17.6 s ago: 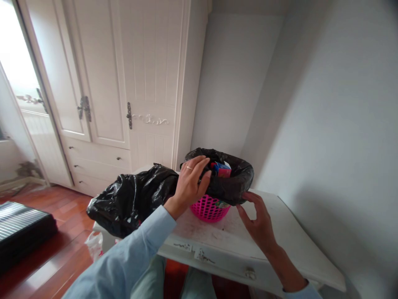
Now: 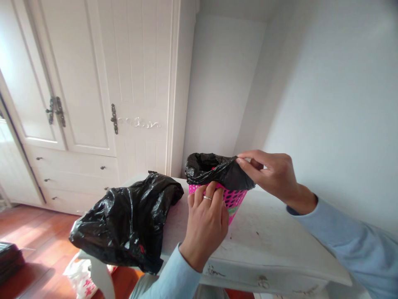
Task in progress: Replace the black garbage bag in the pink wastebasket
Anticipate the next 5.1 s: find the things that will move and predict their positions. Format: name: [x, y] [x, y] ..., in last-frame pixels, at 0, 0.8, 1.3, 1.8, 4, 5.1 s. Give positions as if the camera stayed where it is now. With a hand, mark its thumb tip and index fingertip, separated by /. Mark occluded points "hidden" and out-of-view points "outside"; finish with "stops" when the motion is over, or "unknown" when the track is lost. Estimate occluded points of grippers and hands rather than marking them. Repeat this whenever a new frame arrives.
black garbage bag filled with trash: [218, 172] [223, 173] [233, 167] [228, 168] [240, 174] [242, 172]
pink perforated wastebasket: [226, 200] [233, 206] [238, 207] [236, 202] [247, 211] [247, 211]
left hand: [221, 203]/[224, 191] [219, 200]/[230, 188] [223, 202]/[237, 194] [222, 197]/[234, 186] [326, 263]/[325, 236] [204, 171]/[199, 170]
right hand: [239, 159]/[236, 161] [225, 150]/[227, 153] [248, 135]/[247, 137] [278, 171]/[278, 168] [300, 173]/[301, 173] [298, 177]/[308, 175]

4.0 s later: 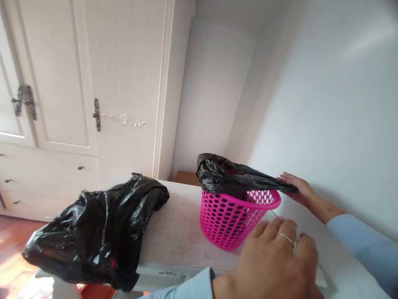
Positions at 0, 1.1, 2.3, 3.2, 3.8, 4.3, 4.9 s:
black garbage bag filled with trash: [228, 179] [228, 177] [235, 178] [238, 179] [241, 179] [238, 178] [238, 178]
left hand: [304, 273]/[304, 244] [190, 175]/[185, 174] [189, 156]/[190, 156] [194, 179]/[189, 170] [204, 152]/[201, 149] [187, 159]/[186, 158] [202, 150]/[202, 151]
right hand: [283, 178]/[284, 178] [281, 182]/[289, 181] [295, 184]/[303, 188] [313, 195]/[304, 191] [296, 180]/[282, 171] [291, 180]/[295, 180] [300, 180]/[279, 176]

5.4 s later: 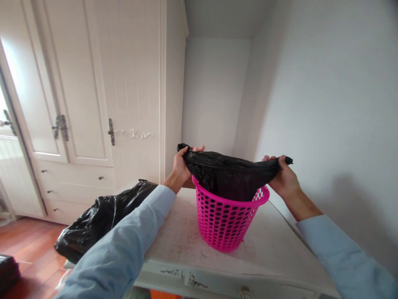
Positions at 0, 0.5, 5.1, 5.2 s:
black garbage bag filled with trash: [230, 176] [226, 185] [220, 185] [218, 184]
left hand: [189, 147]/[195, 148] [220, 181]/[223, 175] [222, 161]/[227, 160] unknown
right hand: [278, 151]/[273, 160] [227, 166]/[236, 169] [223, 167]/[225, 167] [221, 170]/[222, 171]

